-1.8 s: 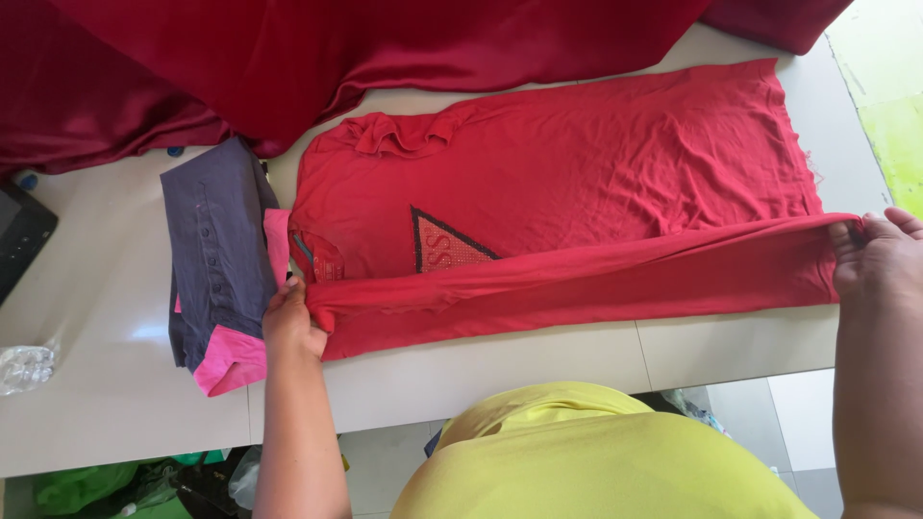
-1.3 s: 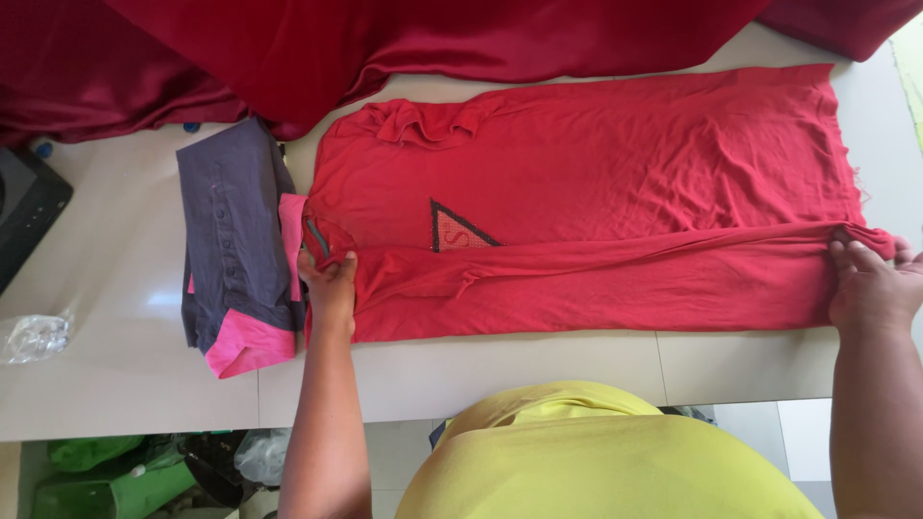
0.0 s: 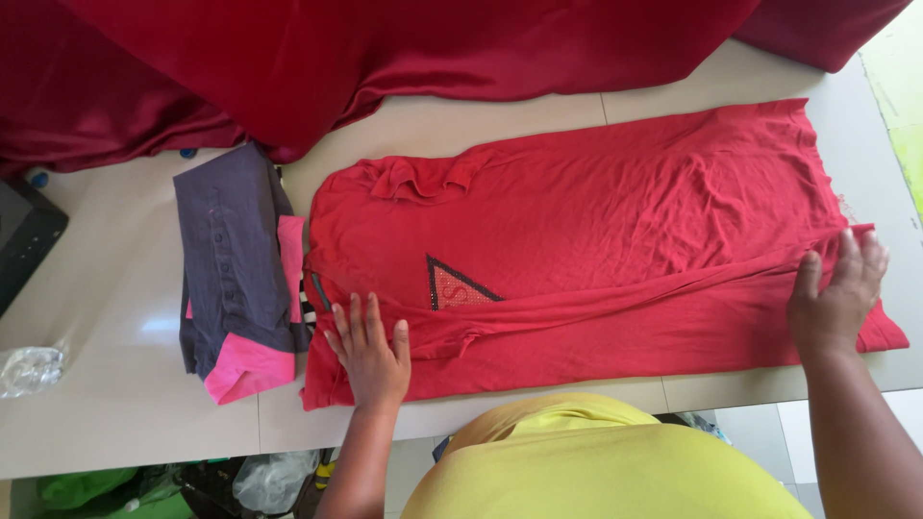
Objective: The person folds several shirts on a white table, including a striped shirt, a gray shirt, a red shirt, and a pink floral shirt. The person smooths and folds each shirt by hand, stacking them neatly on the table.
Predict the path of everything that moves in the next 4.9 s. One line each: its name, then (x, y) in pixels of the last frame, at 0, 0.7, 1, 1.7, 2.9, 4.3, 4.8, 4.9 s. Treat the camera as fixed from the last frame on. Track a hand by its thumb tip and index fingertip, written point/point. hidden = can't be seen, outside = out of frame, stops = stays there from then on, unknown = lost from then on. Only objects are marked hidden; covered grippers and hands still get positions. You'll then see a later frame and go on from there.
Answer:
red T-shirt: (577, 259) (579, 255) (571, 256) (603, 292) (572, 333) (591, 313) (605, 314) (623, 310)
left hand: (404, 325)/(371, 296) (396, 212)/(380, 165) (385, 196)/(381, 182) (318, 302)/(323, 279) (372, 406)/(373, 393) (467, 330)/(452, 295) (474, 327)/(458, 294) (487, 329)/(470, 293)
right hand: (803, 261)/(843, 236) (775, 148)/(816, 104) (770, 153)/(790, 136) (877, 197)/(889, 197) (480, 414)/(462, 408) (817, 265)/(882, 258) (861, 266)/(904, 267) (893, 263)/outside

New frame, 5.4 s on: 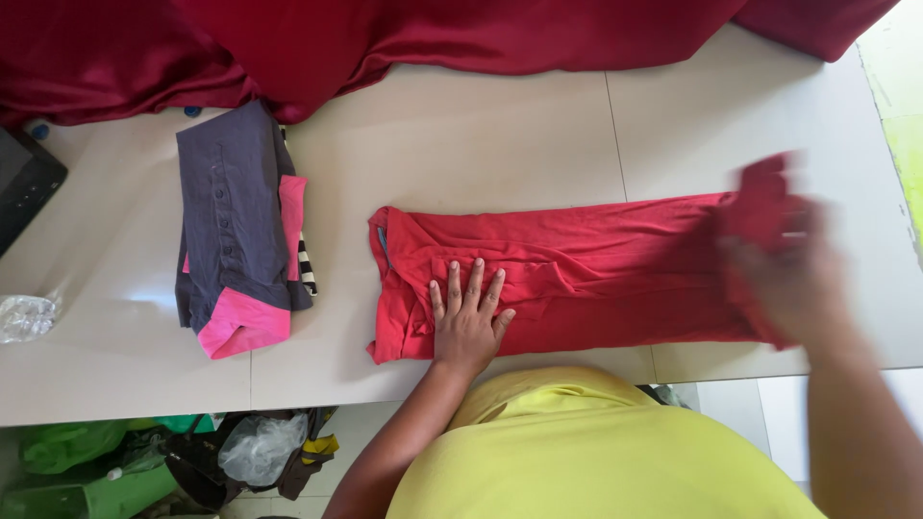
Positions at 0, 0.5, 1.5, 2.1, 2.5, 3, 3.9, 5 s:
red T-shirt: (606, 274) (574, 281) (571, 283) (603, 291) (613, 285) (545, 284) (553, 275) (410, 95)
left hand: (512, 309)/(501, 269) (515, 310)/(504, 269) (510, 316)/(499, 274) (493, 315)/(467, 274) (485, 285)/(499, 276) (488, 279)/(484, 291) (556, 306)/(547, 262) (401, 103)/(377, 70)
right hand: (734, 241)/(780, 206) (624, 269)/(646, 228) (624, 267)/(633, 233) (785, 258)/(797, 254) (697, 251)/(709, 225) (584, 325)/(580, 300) (571, 311)/(574, 270) (427, 119)/(423, 83)

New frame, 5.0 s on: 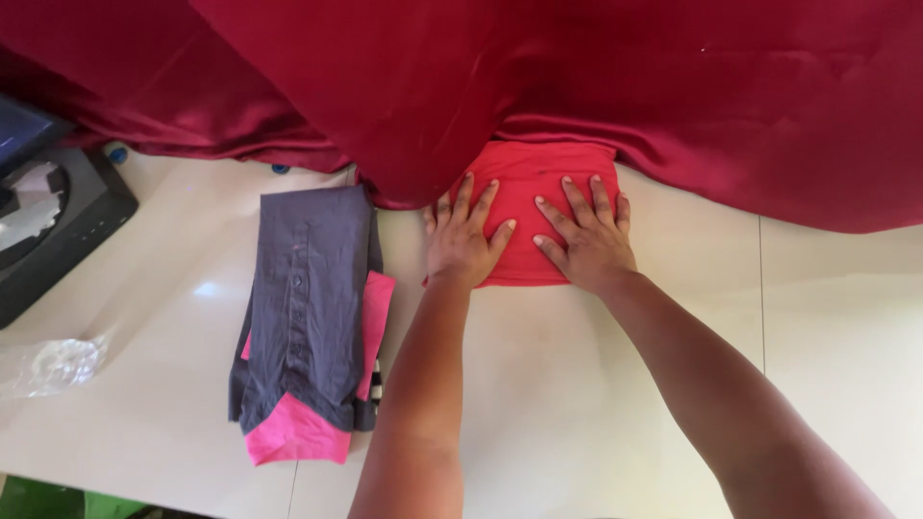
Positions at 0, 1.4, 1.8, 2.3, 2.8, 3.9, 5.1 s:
red T-shirt: (525, 213) (628, 286) (672, 329) (713, 396) (578, 412) (516, 278) (506, 242)
left hand: (514, 223)/(494, 177) (624, 319)/(605, 265) (638, 351)/(614, 296) (608, 399)/(570, 367) (425, 488)/(494, 440) (493, 281)/(468, 238) outside/(659, 457)
right hand: (538, 244)/(542, 200) (654, 334)/(663, 291) (733, 367)/(757, 334) (758, 442)/(765, 384) (645, 482)/(612, 390) (532, 296)/(544, 253) (715, 504)/(749, 474)

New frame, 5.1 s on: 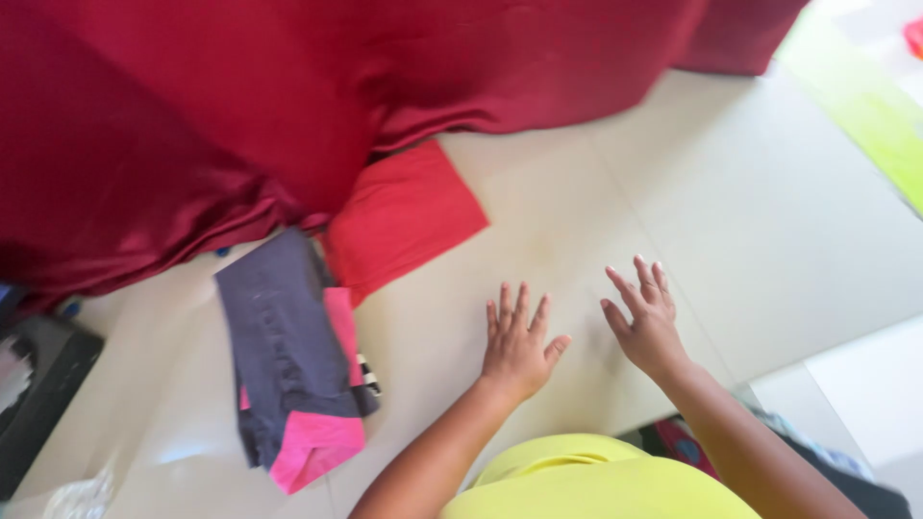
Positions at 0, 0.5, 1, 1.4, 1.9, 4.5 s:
pink top with blue roses: (689, 450) (689, 450) (689, 450) outside outside (603, 373)
left hand: (570, 342)/(550, 297) (764, 449)/(763, 393) outside/(852, 485) outside/(838, 503) outside/(832, 512) (468, 402)/(435, 390)
right hand: (605, 308)/(609, 273) (838, 474)/(857, 451) outside outside outside unknown

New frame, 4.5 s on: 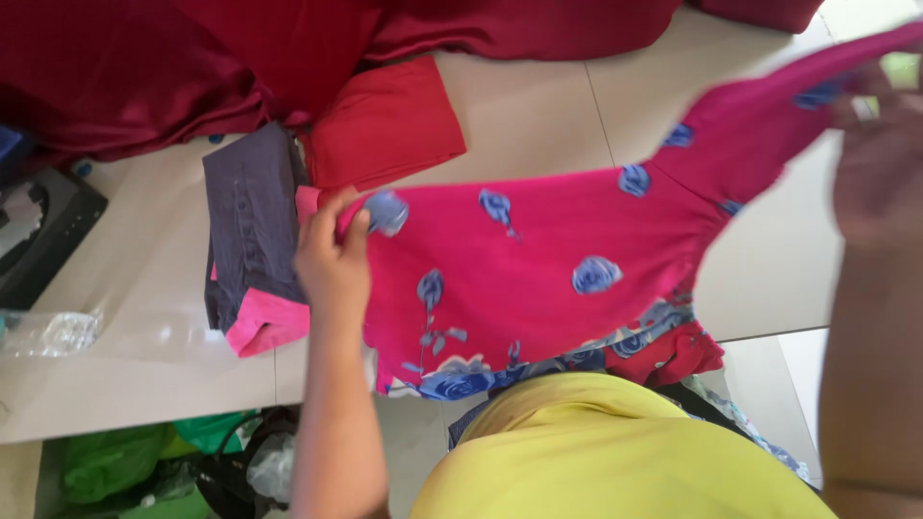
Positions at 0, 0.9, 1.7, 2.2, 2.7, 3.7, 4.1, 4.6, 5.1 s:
pink top with blue roses: (541, 274) (538, 283) (531, 242) (526, 244) (519, 259) (524, 233) (516, 228) (522, 229) (515, 234)
left hand: (373, 222)/(344, 202) (478, 286)/(454, 256) (466, 211)/(448, 186) (475, 367)/(475, 335) (425, 375)/(444, 346) (429, 279)/(389, 258) (416, 302)/(410, 291) (417, 272)/(383, 258) (479, 273)/(464, 239)

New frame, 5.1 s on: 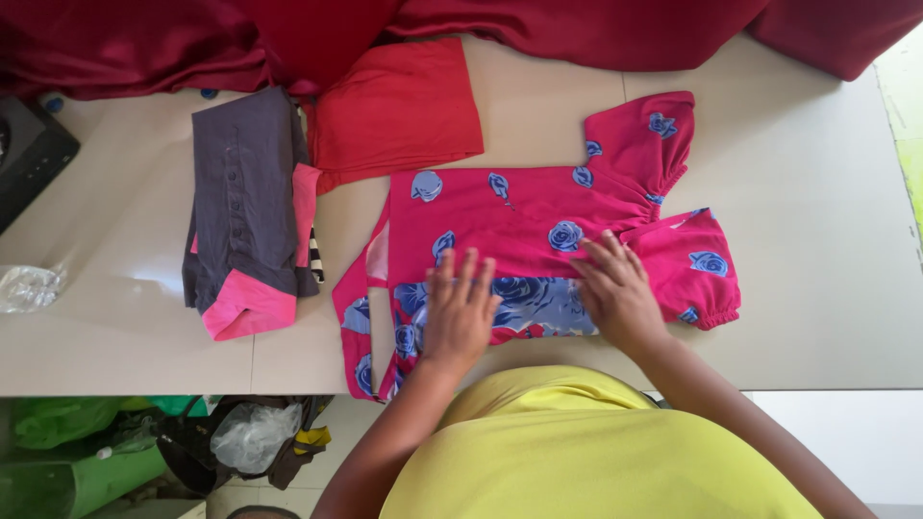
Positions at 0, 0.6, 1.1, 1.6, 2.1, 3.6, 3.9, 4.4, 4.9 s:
pink top with blue roses: (534, 257) (536, 267) (543, 274) (543, 275) (535, 267) (550, 301) (552, 279) (548, 284) (541, 281)
left hand: (492, 298)/(481, 260) (449, 299)/(433, 267) (417, 259)/(397, 238) (431, 222)/(388, 190) (425, 208)/(406, 185) (467, 304)/(456, 271) (465, 287)/(454, 256) (447, 297)/(415, 269) (450, 297)/(416, 270)
right hand: (584, 286)/(578, 260) (595, 302)/(598, 264) (670, 222)/(679, 192) (652, 198)/(653, 179) (663, 186)/(673, 172) (628, 296)/(638, 258) (636, 261)/(640, 225) (692, 263)/(728, 248) (672, 251)/(693, 218)

